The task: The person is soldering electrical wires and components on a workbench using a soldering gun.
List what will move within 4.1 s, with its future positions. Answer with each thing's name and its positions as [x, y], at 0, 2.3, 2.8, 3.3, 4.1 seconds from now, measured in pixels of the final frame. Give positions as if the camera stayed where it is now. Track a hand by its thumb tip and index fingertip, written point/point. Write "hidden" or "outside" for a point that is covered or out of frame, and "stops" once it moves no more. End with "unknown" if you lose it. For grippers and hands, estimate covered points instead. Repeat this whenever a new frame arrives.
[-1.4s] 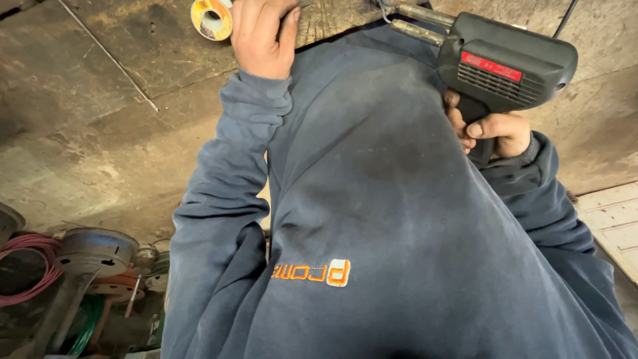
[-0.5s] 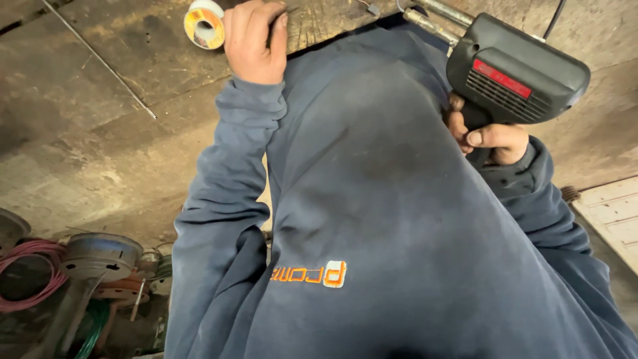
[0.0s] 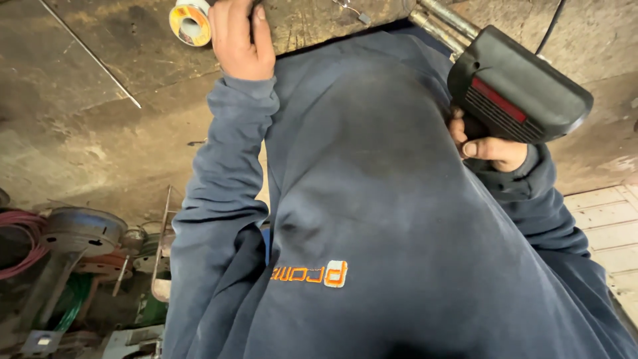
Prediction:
small carbon brush with copper wire lead: [357, 14] [357, 14] [357, 14] [357, 14] outside
left hand: [257, 10]/outside [229, 2]/outside stops
right hand: [475, 150]/[460, 110] outside outside [431, 3]/outside outside

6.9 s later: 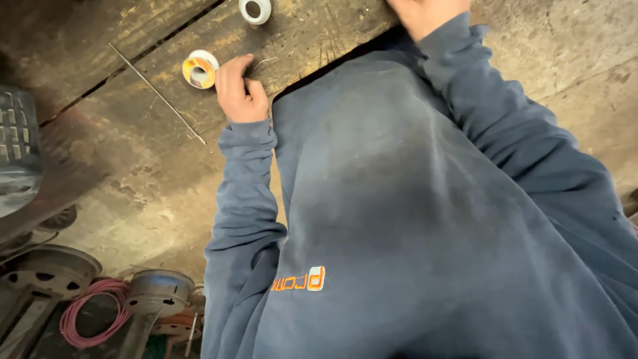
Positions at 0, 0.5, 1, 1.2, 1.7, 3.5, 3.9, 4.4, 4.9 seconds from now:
small carbon brush with copper wire lead: hidden hidden outside outside outside [380, 46] [374, 47] [415, 68] [487, 107]
pliers with red and navy handles: hidden hidden hidden hidden hidden outside outside [583, 10] [582, 58]
left hand: [247, 81]/[248, 58] [247, 82]/[249, 59] [253, 88]/[254, 67] [273, 95]/[276, 77] [364, 78]/[372, 67] [389, 52]/[373, 62] [380, 50]/[364, 56] [408, 72]/[397, 74] [481, 134]/[468, 125]

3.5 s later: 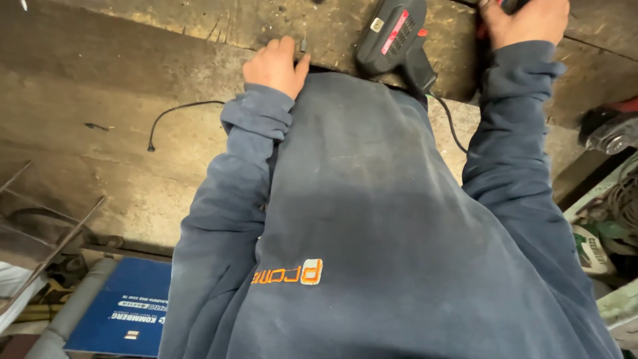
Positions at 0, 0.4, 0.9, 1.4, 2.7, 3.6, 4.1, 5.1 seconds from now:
small carbon brush with copper wire lead: [302, 45] [296, 40] [319, 73] [357, 128] [373, 162] [361, 137] [363, 136] hidden
pliers with red and navy handles: [485, 16] [551, 33] [439, 98] [427, 126] [407, 145] [463, 141] [435, 134] outside
left hand: [307, 54]/[289, 53] [300, 45]/[283, 39] [313, 72]/[302, 68] [341, 147]/[335, 132] [357, 173]/[351, 156] [336, 154]/[341, 152] [339, 154]/[341, 149] [343, 161]/[351, 149]
right hand: [493, 1]/outside [579, 25]/[573, 7] [423, 135]/[415, 99] [426, 146]/[427, 101] [399, 140]/[403, 110] [430, 132]/[447, 110] [409, 136]/[418, 118] [420, 70]/[434, 45]

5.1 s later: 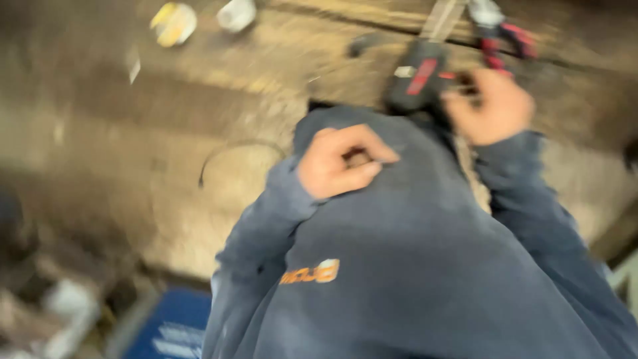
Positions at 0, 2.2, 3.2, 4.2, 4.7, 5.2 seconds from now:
small carbon brush with copper wire lead: hidden [498, 111] [451, 107] [448, 93] [432, 96] [417, 98]
side cutters with blue and grey handles: hidden hidden [491, 95] [470, 96] [460, 98] [459, 98]
left hand: [376, 169]/[384, 159] [482, 130]/[499, 104] [433, 124]/[455, 95] [432, 110]/[457, 76] [432, 109]/[449, 85] [424, 105]/[435, 83]
right hand: [448, 95]/[461, 74] outside [475, 81]/[529, 52] [468, 106]/[498, 62] [463, 114]/[488, 69] [466, 114]/[490, 68]

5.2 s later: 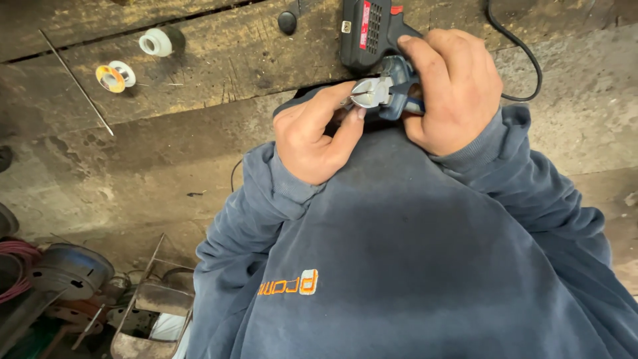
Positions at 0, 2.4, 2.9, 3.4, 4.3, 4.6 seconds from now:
small carbon brush with copper wire lead: [346, 104] [338, 112] [329, 107] [324, 99] [292, 78] [291, 78]
side cutters with blue and grey handles: [387, 90] hidden hidden outside stops
left hand: [357, 106]/[357, 82] [305, 95]/[325, 105] [303, 98]/[316, 101] [298, 101]/[308, 95] [283, 98]/[281, 81] [278, 99]/[284, 93]

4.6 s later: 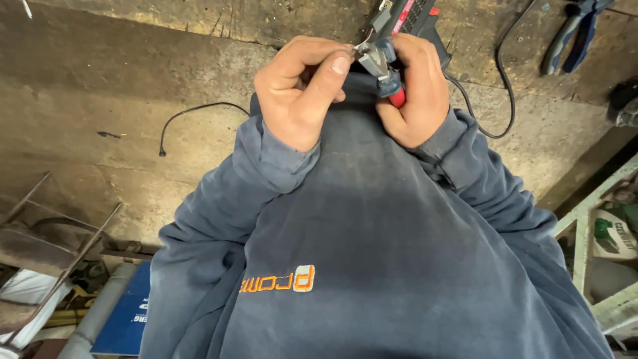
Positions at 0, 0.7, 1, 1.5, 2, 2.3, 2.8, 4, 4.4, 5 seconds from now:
small carbon brush with copper wire lead: [364, 43] [407, 84] [413, 96] [412, 99] [412, 97] [419, 100] [416, 107] [411, 105] [414, 118] [423, 117]
pliers with red and navy handles: [384, 73] [404, 73] [407, 77] [407, 81] [405, 82] [410, 81] [413, 80] [414, 82] [413, 87] [418, 94]
left hand: [341, 61]/[345, 57] [356, 87]/[369, 91] [364, 100]/[373, 101] [364, 105]/[373, 106] [365, 103]/[374, 105] [368, 105]/[377, 107] [370, 100]/[379, 108] [369, 98]/[379, 113] [369, 101]/[380, 112] [381, 121]/[385, 110]
right hand: [388, 94]/[391, 43] [379, 70]/[413, 33] [398, 57]/[417, 34] [395, 59]/[410, 43] [389, 63]/[409, 47] [381, 73]/[411, 46] [398, 55]/[420, 35] [405, 55]/[426, 36] [405, 58]/[421, 47] [407, 67]/[429, 50]

